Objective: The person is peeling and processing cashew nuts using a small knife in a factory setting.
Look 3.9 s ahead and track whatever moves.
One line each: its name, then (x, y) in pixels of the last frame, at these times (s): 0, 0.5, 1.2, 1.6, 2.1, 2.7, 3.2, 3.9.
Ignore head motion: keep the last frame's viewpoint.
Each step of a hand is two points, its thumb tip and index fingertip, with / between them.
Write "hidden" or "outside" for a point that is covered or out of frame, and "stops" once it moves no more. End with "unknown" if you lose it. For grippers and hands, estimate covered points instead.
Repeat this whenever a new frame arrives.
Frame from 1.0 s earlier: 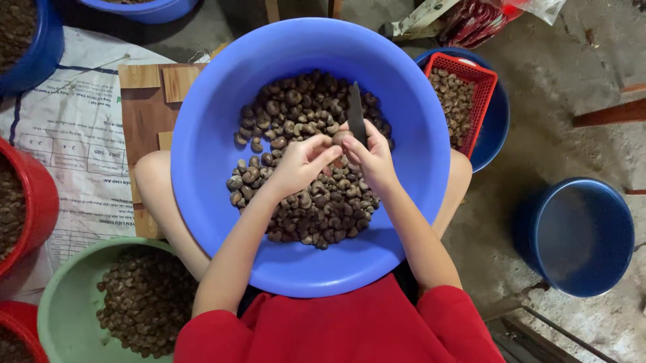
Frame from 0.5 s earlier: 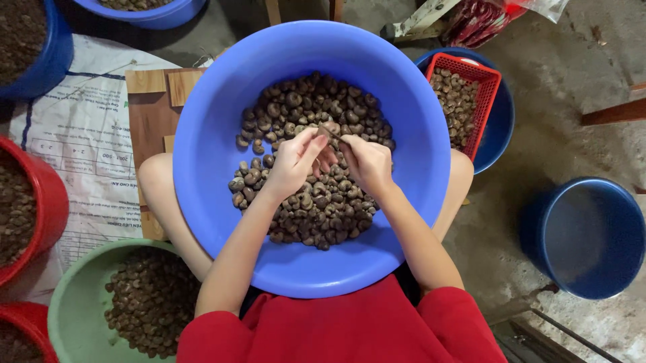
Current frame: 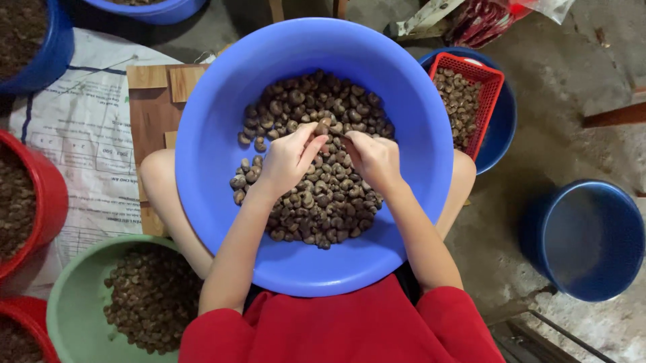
small dark knife: (345, 138) (362, 119) (344, 127) (398, 100) (484, 97) (470, 88) (449, 81) (420, 89)
cashew nut: (323, 127) (340, 138) (323, 126) hidden hidden hidden hidden hidden
pile of unpeeled cashews: (313, 161) (313, 161) (313, 161) (313, 161) (313, 148) (315, 151) (313, 150) (315, 158)
left hand: (323, 137)/(324, 127) (334, 147)/(333, 127) (320, 137)/(321, 134) (320, 145)/(313, 129) (326, 243)/(344, 229) (292, 117)/(289, 101) (344, 164)/(345, 158) (371, 182)/(370, 169)
right hand: (346, 140)/(344, 136) (348, 137)/(350, 134) (349, 132)/(352, 133) (379, 107)/(380, 105) (461, 93)/(476, 86) (448, 89)/(458, 87) (430, 86)/(439, 84) (410, 96)/(415, 92)

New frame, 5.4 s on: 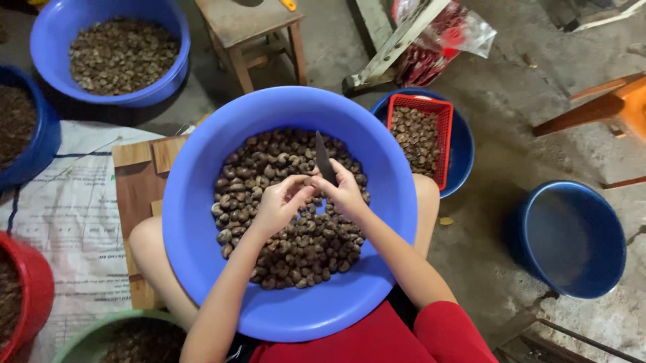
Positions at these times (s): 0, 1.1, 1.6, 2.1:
cashew nut: (308, 182) (304, 184) (287, 172) (306, 187)
left hand: (310, 189)/(312, 183) (308, 193)/(307, 179) (287, 183)/(292, 182) (302, 194)/(297, 184)

